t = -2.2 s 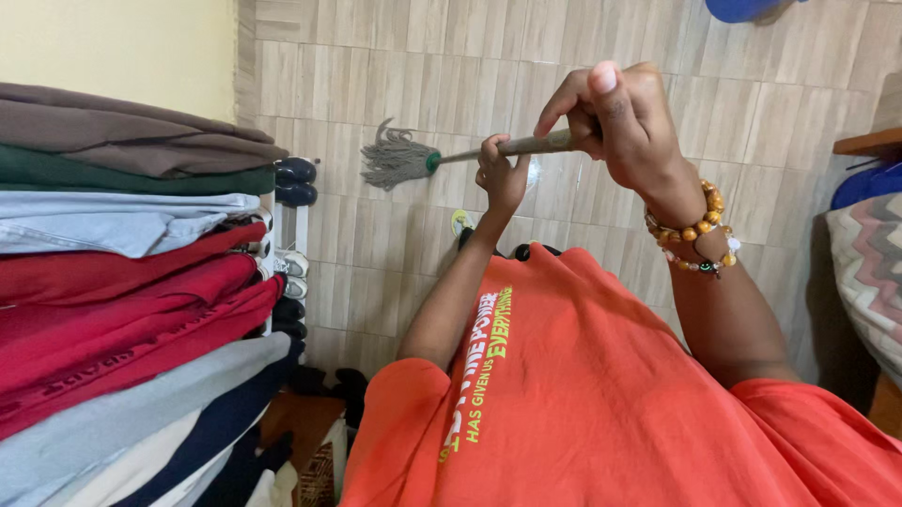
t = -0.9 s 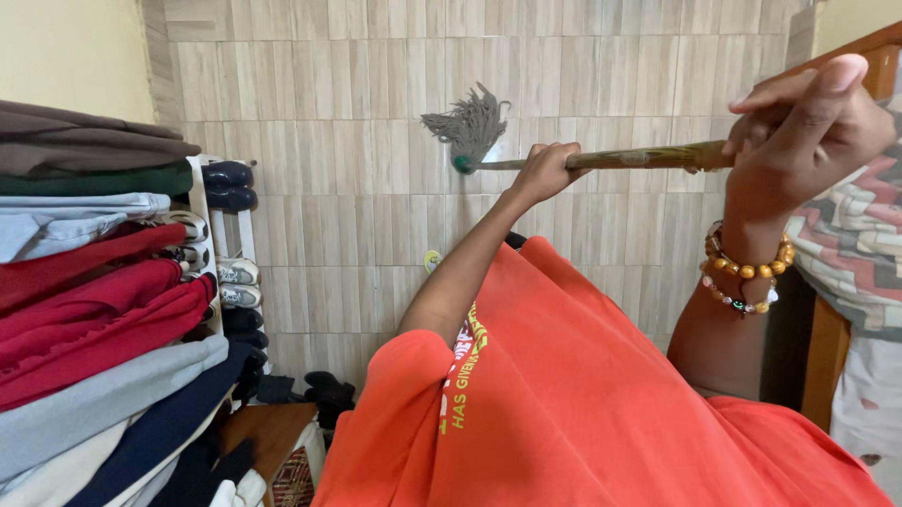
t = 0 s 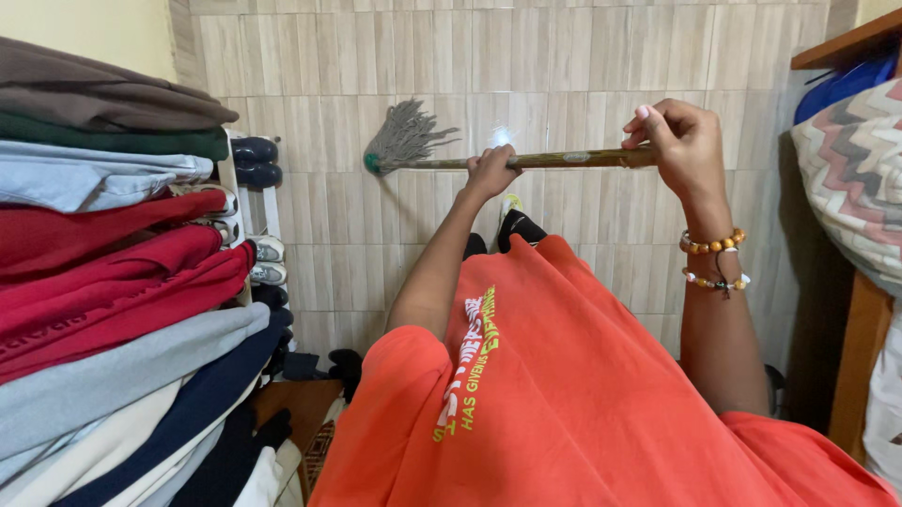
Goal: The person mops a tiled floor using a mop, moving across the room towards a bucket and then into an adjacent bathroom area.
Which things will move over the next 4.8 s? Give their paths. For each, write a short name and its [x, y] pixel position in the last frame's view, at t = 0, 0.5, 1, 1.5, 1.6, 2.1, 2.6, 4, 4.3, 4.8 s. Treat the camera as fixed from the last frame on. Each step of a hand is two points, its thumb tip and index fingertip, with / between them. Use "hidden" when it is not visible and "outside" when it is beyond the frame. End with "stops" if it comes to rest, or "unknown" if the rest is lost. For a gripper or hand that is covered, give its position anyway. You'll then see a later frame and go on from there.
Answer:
grey string mop with wooden handle: [527, 161] [474, 187] [492, 182] [567, 180] [587, 177] [689, 171] [769, 210] [535, 244] [520, 253] [571, 278]
left hand: [522, 171]/[512, 165] [478, 192]/[463, 180] [503, 178]/[483, 171] [569, 165]/[543, 144] [586, 163]/[559, 139] [665, 159]/[642, 125] [749, 209]/[720, 197] [526, 238]/[517, 231] [521, 241]/[503, 233] [577, 251]/[547, 239]
right hand: [644, 107]/[635, 128] [564, 109]/[556, 135] [613, 50]/[577, 111] [746, 109]/[678, 180] [773, 122]/[700, 188] [870, 176]/[798, 224] outside [668, 198]/[657, 225] [698, 183]/[661, 213] [894, 275]/[793, 295]

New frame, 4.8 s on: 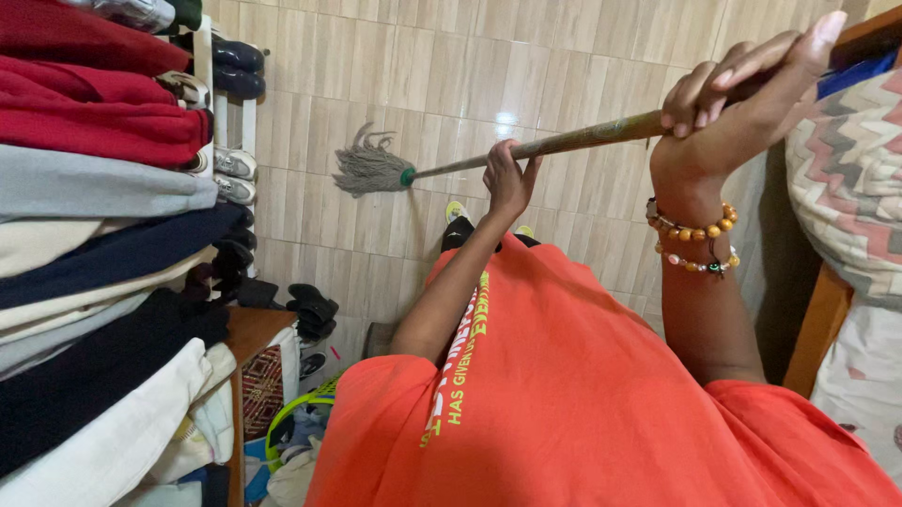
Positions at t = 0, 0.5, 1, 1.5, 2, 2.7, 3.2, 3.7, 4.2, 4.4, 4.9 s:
grey string mop with wooden handle: [524, 151] [615, 178] [702, 230] [664, 251] [581, 237] [480, 223] [517, 223] [578, 217] [630, 222] [639, 235] [586, 246]
left hand: [542, 157]/[514, 142] [614, 176]/[597, 150] [695, 231]/[675, 211] [662, 252]/[633, 249] [576, 229]/[565, 234] [477, 217]/[470, 217] [528, 214]/[504, 204] [576, 194]/[554, 176] [619, 192]/[600, 183] [636, 214]/[608, 209] [576, 224]/[565, 226]
right hand: [841, 45]/[737, 108] outside/[837, 238] outside outside/[887, 266] [876, 285]/[787, 268] [616, 158]/[587, 195] [740, 127]/[656, 167] [885, 222]/[734, 242] [859, 268]/[727, 262] [895, 240]/[759, 235] [829, 213]/[753, 233]

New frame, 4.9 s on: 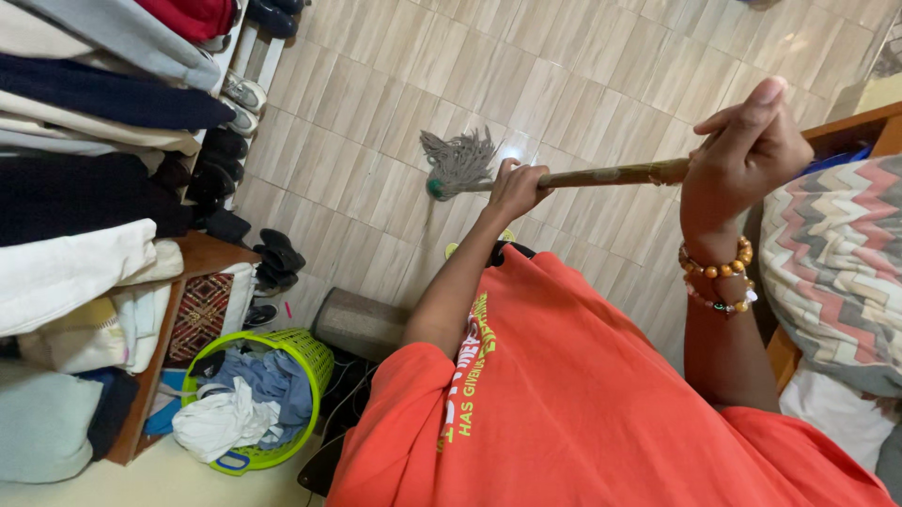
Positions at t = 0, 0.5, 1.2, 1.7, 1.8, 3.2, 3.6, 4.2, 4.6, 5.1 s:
grey string mop with wooden handle: [555, 180] [495, 190] [456, 188] [495, 151] [500, 145] [575, 82] [541, 105] [481, 144] [481, 116] [542, 39]
left hand: [552, 185]/[542, 185] [490, 194]/[486, 196] [457, 191]/[447, 191] [495, 158]/[477, 156] [500, 152]/[479, 149] [569, 99]/[555, 100] [535, 118]/[526, 119] [478, 156]/[470, 161] [483, 131]/[464, 135] [545, 49]/[506, 63]
right hand: [771, 94]/[705, 141] [642, 108]/[609, 149] [528, 61]/[521, 113] outside/[581, 54] outside/[592, 50] outside outside outside/[538, 10] outside outside

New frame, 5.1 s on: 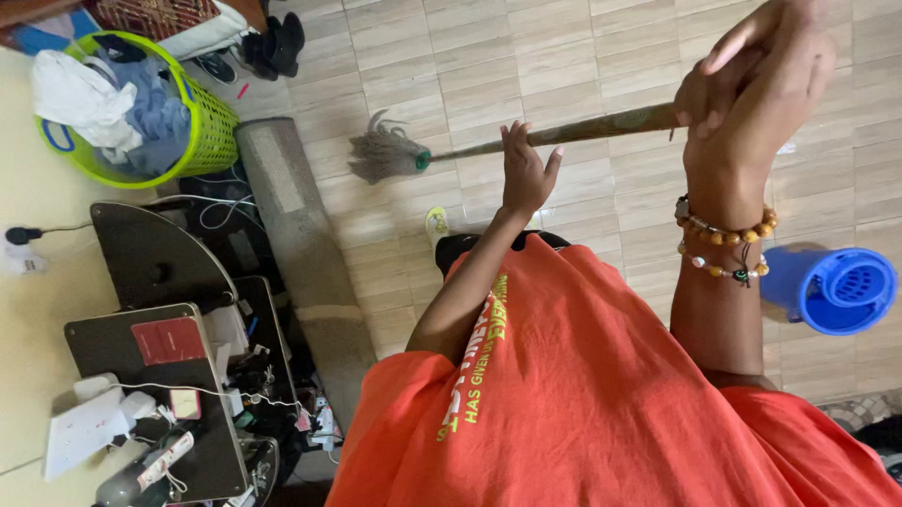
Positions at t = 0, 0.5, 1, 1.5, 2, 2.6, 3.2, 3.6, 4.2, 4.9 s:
grey string mop with wooden handle: [541, 137] [629, 142] [677, 174] [641, 226] [598, 250] [550, 257] [612, 253] [688, 257] [798, 264] outside
left hand: [561, 149]/[527, 123] [629, 152]/[599, 112] [651, 177]/[650, 157] [633, 218]/[622, 211] [585, 236]/[578, 235] [528, 242]/[527, 241] [590, 240]/[576, 232] [658, 235]/[626, 219] [738, 224]/[712, 204] [820, 274]/[815, 264]
right hand: [816, 9]/[737, 93] outside/[822, 160] outside/[830, 198] outside/[858, 248] [854, 258]/[792, 274] [729, 253]/[704, 270] outside/[800, 235] outside outside outside

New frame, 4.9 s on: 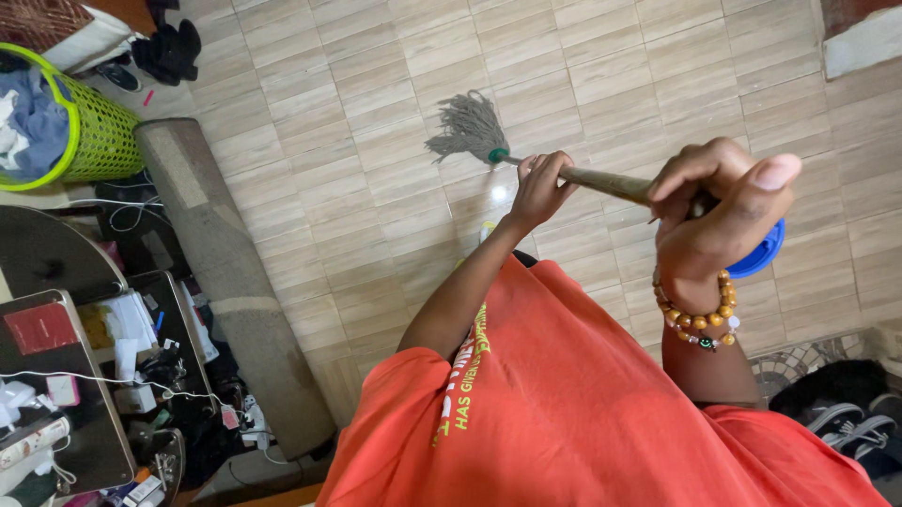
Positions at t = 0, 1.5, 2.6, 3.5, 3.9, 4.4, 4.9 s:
grey string mop with wooden handle: [575, 175] [474, 246] [608, 259] [752, 274] [720, 290] [644, 285] [560, 286]
left hand: [579, 179]/[570, 169] [475, 240]/[467, 233] [598, 227]/[582, 238] [713, 245]/[701, 241] [676, 272]/[669, 273] [613, 269]/[610, 270] [544, 270]/[536, 266]
right hand: [791, 184]/[667, 208] [586, 191]/[570, 225] [806, 231]/[776, 290] outside outside [868, 291]/[819, 309] [695, 290]/[672, 302]

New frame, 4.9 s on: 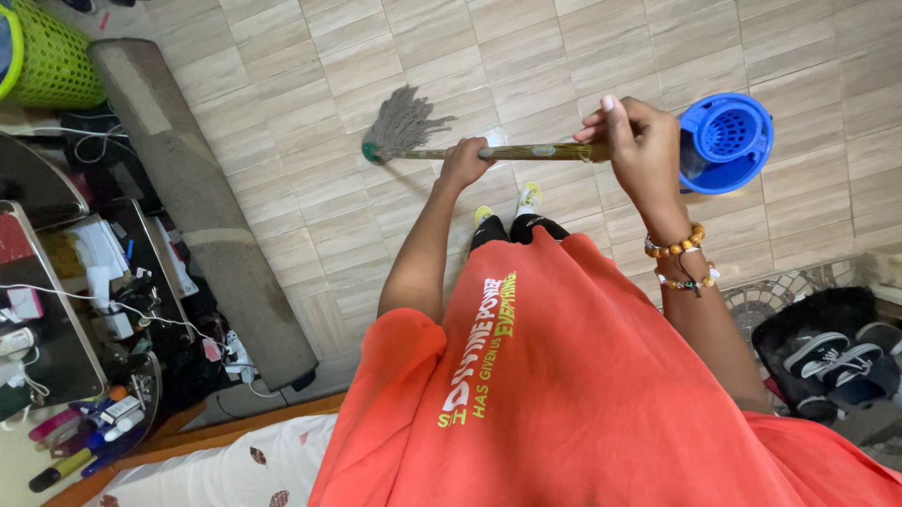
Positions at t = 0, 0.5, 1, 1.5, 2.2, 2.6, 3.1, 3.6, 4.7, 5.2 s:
grey string mop with wooden handle: [496, 152] [469, 175] [523, 169] [649, 144] [808, 127] [820, 153] [727, 172] [640, 172] [718, 176] [858, 170]
left hand: [495, 159]/[487, 156] [471, 176]/[457, 177] [523, 169]/[509, 173] [623, 136]/[602, 153] [749, 119]/[722, 129] [746, 161]/[728, 160] [669, 180]/[663, 178] [603, 181]/[591, 176] [661, 171]/[647, 178] [757, 156]/[745, 164]
right hand: [607, 96]/[590, 124] [551, 111]/[544, 138] [672, 39]/[629, 95] outside/[841, 105] outside outside outside [830, 142]/[798, 167] outside outside

